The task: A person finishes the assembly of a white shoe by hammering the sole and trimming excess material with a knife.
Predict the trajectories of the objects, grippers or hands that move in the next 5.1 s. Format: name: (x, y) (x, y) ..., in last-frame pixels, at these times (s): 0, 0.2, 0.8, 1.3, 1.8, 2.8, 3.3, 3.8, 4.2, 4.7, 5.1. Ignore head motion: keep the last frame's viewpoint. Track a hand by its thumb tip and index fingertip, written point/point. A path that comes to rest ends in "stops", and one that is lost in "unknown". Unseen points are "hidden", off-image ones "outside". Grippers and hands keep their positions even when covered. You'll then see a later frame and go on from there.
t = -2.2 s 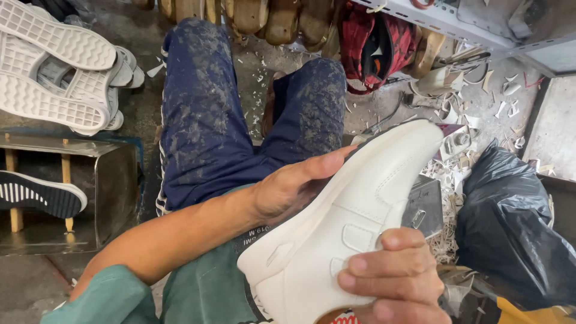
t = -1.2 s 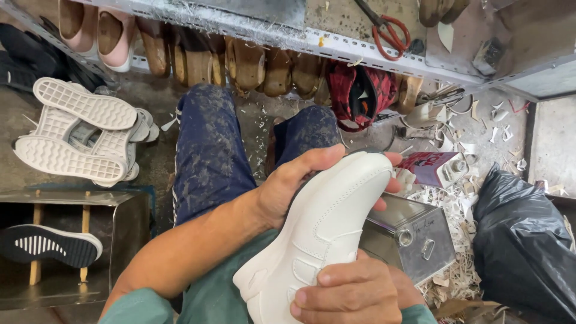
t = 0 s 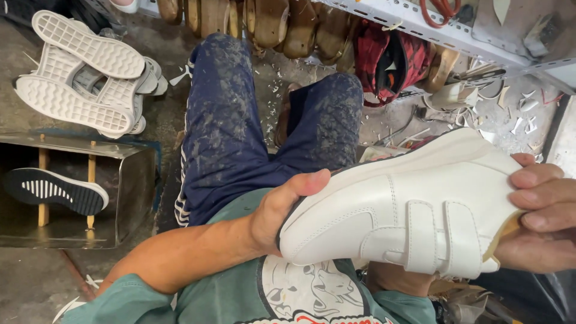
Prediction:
white velcro-strap shoe with sole: (405, 209) (399, 212) (375, 234) (352, 226) (393, 147) (343, 203) (341, 218) (345, 218) (319, 113) (296, 126) (302, 122)
wooden-handled hammer: hidden hidden (326, 179) hidden hidden hidden hidden hidden hidden (350, 178) (395, 134)
left hand: (322, 173)/(363, 197) (324, 185)/(375, 178) (325, 197)/(353, 232) (367, 148)/(404, 153) (353, 155)/(366, 38) (314, 152)/(376, 143) (324, 174)/(367, 161) (311, 175)/(355, 166) (277, 102)/(310, 89) (273, 98)/(294, 96) (307, 86)/(295, 61)
right hand: outside/(531, 225) (536, 235)/(516, 232) (567, 244)/(480, 241) (564, 233)/(449, 243) (411, 234)/(442, 164) (344, 232)/(393, 205) (370, 230)/(369, 219) (362, 243)/(366, 217) (320, 214)/(349, 139) (341, 187)/(350, 183) (389, 116)/(380, 99)

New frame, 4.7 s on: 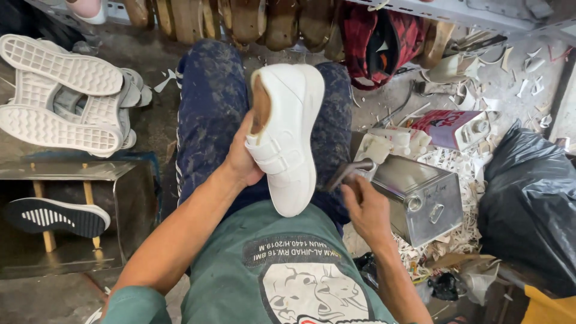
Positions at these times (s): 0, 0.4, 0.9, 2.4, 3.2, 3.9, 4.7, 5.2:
white velcro-strap shoe with sole: (286, 135) (291, 133) (283, 111) (290, 123) (271, 127) (193, 130) (170, 130) (166, 144)
wooden-handled hammer: (349, 176) (390, 130) (361, 119) (397, 148) (303, 181) stops
left hand: (259, 110)/(281, 103) (291, 97)/(278, 68) (289, 113)/(284, 82) (272, 145)/(261, 124) (243, 156)/(212, 111) (139, 111)/(164, 84) (125, 126)/(151, 98) (84, 131)/(115, 107)
right hand: (340, 190)/(349, 184) (383, 119)/(372, 99) (322, 104)/(325, 91) (385, 152)/(376, 172) (372, 142)/(363, 153) (294, 161)/(296, 154) (297, 153)/(300, 150) (295, 152)/(300, 149)

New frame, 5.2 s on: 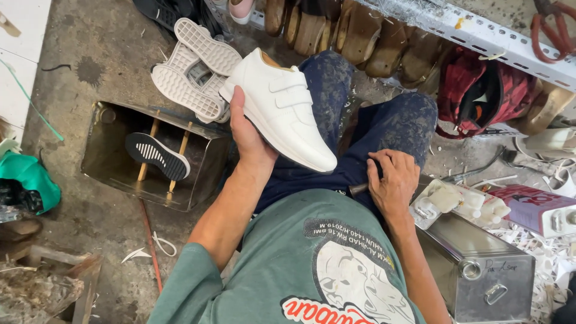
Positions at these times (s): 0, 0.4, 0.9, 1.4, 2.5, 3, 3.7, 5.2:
white velcro-strap shoe with sole: (279, 108) (282, 110) (280, 109) (286, 134) hidden hidden hidden hidden
black and white rubber sole: (157, 156) (157, 156) (157, 156) (157, 156) (157, 156) (157, 156) (157, 156) (296, 116)
left hand: (241, 75)/(253, 72) (240, 76)/(261, 78) (241, 80)/(263, 79) (255, 91)/(298, 73) (354, 186)/(369, 165) (349, 185)/(371, 165) (207, 128)/(205, 118) (214, 56)/(268, 17)
right hand: (368, 159)/(373, 159) (369, 158)/(373, 159) (369, 157)/(373, 158) (371, 160)/(370, 158) outside outside (410, 71)/(410, 48) (305, 171)/(330, 119)

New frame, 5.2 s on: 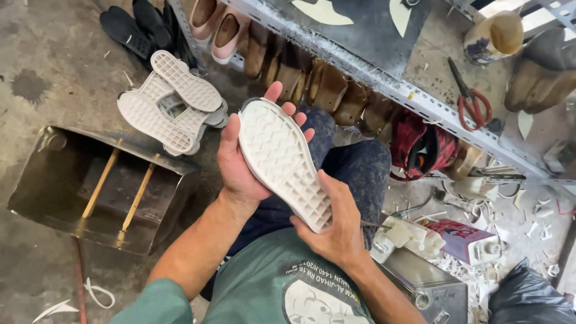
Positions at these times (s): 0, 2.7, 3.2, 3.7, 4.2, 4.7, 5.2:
black and white rubber sole: (284, 164) (307, 172) (307, 172) (307, 172) (311, 173) (306, 135) (312, 113)
black and white rubber sole: (185, 81) (175, 62) (94, 204) (118, 189) stops
white shoe upper on a last: hidden (460, 172) (450, 182) (436, 195) (435, 191) (421, 188) (348, 164)
left hand: (233, 118)/(279, 87) (192, 92)/(156, 61) (92, 196)/(103, 185) (134, 177)/(93, 199) (294, 158)/(285, 144) (270, 100)/(300, 87) (314, 137)/(311, 77)
right hand: (295, 218)/(322, 173) (500, 82)/(500, 50) unknown

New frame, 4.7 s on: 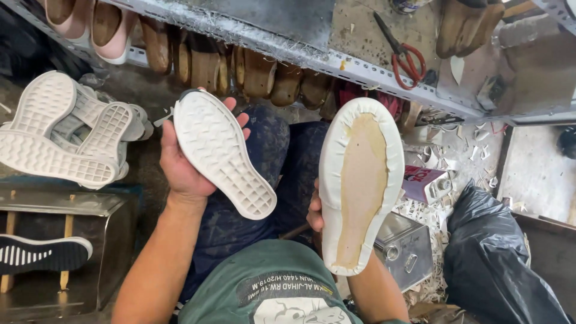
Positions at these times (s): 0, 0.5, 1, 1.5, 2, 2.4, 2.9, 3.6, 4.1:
black and white rubber sole: (222, 153) (205, 145) (209, 156) (205, 154) (202, 153) (202, 152) (203, 155) (310, 234) (310, 232)
white shoe upper on a last: (360, 184) (280, 174) (261, 179) (257, 182) (254, 181) (251, 181) (254, 178) (309, 191) (314, 188)
left hand: (165, 121)/(203, 92) (211, 185)/(201, 89) (244, 195)/(217, 107) (236, 196)/(213, 109) (234, 192)/(209, 107) (234, 193)/(207, 108) (233, 180)/(203, 113) (307, 224)/(317, 200) (297, 219)/(314, 197)
right hand: (354, 191)/(312, 182) (282, 215)/(312, 171) (275, 225)/(307, 182) (273, 227)/(305, 184) (270, 227)/(302, 183) (269, 225)/(298, 182) (274, 220)/(297, 175) (339, 155)/(325, 135) (309, 237)/(340, 225)

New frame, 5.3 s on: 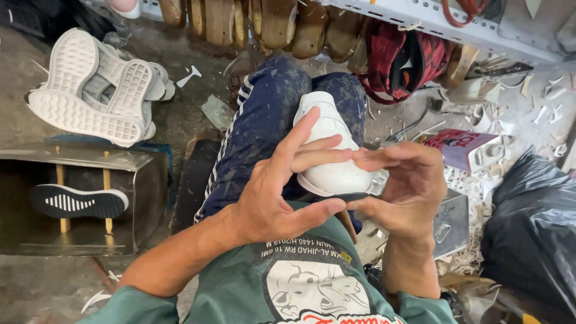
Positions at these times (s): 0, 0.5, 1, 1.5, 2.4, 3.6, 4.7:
black and white rubber sole: (333, 193) (313, 202) (331, 161) (332, 167) (316, 143) (312, 131) (312, 103)
white shoe upper on a last: (326, 144) (315, 149) (326, 125) (316, 123) (307, 114) (312, 102) (312, 79)
left hand: (340, 205)/(312, 115) (309, 191)/(325, 162) (300, 196)/(281, 138) (290, 184)/(283, 148) (300, 186)/(283, 155) (314, 132)/(306, 115) (317, 106)/(303, 91)
right hand: (355, 209)/(392, 153) (326, 218)/(361, 156) (373, 123)/(361, 85) (327, 182)/(355, 131) (310, 150)/(326, 79) (324, 151)/(338, 119) (321, 118)/(334, 92)

